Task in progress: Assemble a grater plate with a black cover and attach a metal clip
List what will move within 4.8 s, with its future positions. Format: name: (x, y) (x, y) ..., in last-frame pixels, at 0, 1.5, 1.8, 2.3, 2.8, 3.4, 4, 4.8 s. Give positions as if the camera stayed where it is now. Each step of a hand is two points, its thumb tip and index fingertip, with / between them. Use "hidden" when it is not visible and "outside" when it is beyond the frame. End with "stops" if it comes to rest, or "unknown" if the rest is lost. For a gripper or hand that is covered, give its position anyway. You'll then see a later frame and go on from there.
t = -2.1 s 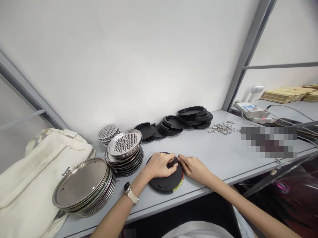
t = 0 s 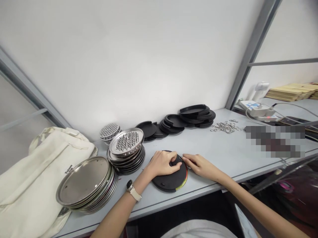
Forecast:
left hand: (180, 164)/(174, 162) (169, 159)/(171, 164) (170, 160)/(171, 164) (175, 163)/(171, 164) (179, 165)/(174, 159) (180, 162)/(178, 161) stops
right hand: (184, 158)/(188, 167) (181, 157)/(185, 164) (181, 157)/(186, 164) (181, 157)/(185, 164) (181, 157)/(184, 164) (181, 157)/(182, 164) (180, 157)/(179, 162) (181, 158)/(182, 165)

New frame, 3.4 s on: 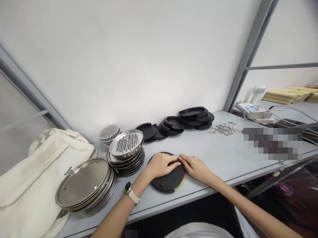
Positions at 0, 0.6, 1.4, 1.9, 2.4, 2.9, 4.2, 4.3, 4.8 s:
right hand: (180, 158)/(182, 166) (179, 159)/(179, 163) (180, 160)/(181, 166) (180, 161)/(186, 167) (182, 157)/(183, 161) (180, 157)/(178, 157) (180, 160)/(180, 159) stops

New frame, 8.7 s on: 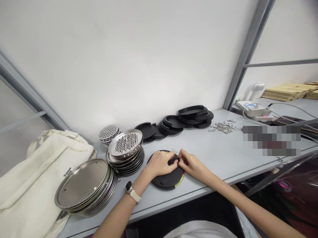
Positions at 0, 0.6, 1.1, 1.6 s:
right hand: (180, 161)/(181, 160) (180, 156)/(180, 158) stops

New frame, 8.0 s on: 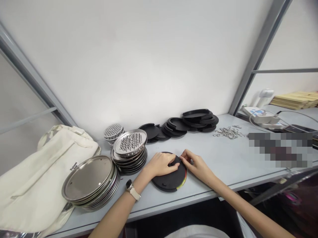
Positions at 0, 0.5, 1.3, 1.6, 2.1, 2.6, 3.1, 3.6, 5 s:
right hand: (182, 157)/(183, 161) (182, 157)/(181, 160) (181, 158)/(182, 158) (181, 158)/(181, 160) (182, 161)/(181, 160) stops

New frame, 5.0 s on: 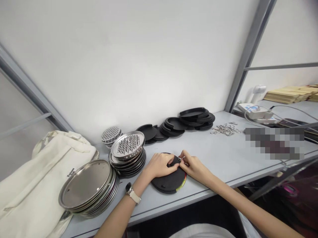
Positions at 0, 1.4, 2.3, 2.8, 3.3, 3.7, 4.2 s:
round black cover with a red and yellow edge label: (168, 173) (167, 171) (167, 173) (167, 173) (168, 173) (164, 168) (166, 172)
left hand: (177, 165)/(170, 165) (176, 162)/(169, 163) (177, 165)/(172, 165) (177, 165)/(171, 166) (177, 164)/(171, 165) (173, 158)/(168, 160) (175, 164)/(171, 165)
right hand: (181, 161)/(181, 161) (180, 157)/(183, 162) (179, 158)/(183, 165) (180, 158)/(182, 165) (181, 159)/(183, 166) (181, 163)/(186, 171) (181, 159)/(187, 167)

